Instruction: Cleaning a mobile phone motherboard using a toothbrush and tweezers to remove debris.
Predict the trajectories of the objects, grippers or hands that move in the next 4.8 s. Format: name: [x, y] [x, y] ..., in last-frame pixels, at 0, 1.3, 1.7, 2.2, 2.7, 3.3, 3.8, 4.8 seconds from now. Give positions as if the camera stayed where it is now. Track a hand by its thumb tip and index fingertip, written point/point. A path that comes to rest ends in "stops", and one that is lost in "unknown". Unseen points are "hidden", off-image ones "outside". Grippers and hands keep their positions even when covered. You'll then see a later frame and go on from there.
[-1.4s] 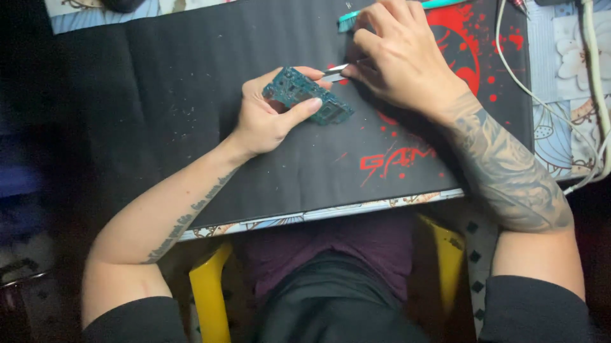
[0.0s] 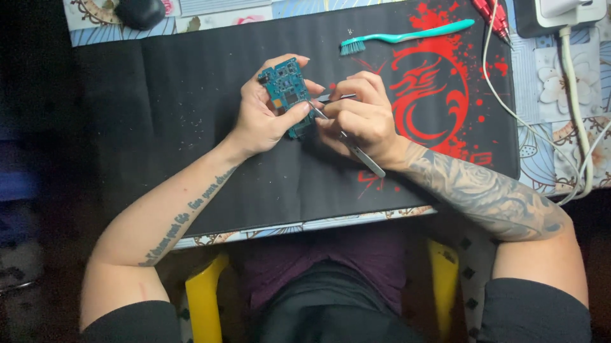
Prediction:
blue-green phone motherboard: [289, 95] [288, 100] [290, 100] [291, 99] [291, 98] [290, 100] [302, 111] [301, 113]
silver metal tweezers: [347, 141] [352, 146] [349, 142] [346, 142] [346, 144] [360, 128] [354, 143] [351, 142]
left hand: [311, 103]/[304, 66] [306, 93]/[302, 61] [310, 97]/[307, 63] [310, 97]/[310, 63] [311, 98]/[309, 71] [309, 91]/[308, 62] [315, 104]/[313, 77] [308, 98]/[314, 74]
right hand: [319, 114]/[339, 126] [326, 111]/[326, 116] [319, 106]/[337, 122] [314, 104]/[327, 119] [318, 100]/[333, 122] [328, 91]/[336, 96] [317, 106]/[334, 119] [314, 106]/[335, 119]

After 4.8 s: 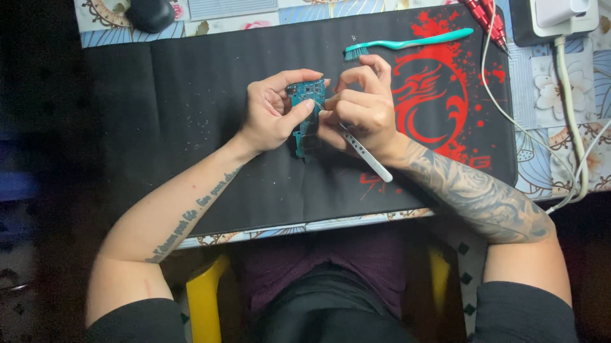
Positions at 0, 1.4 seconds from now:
blue-green phone motherboard: [306, 115] [314, 141]
left hand: [314, 101]/[320, 78] [308, 115]/[326, 90]
right hand: [320, 109]/[340, 122] [316, 124]/[327, 135]

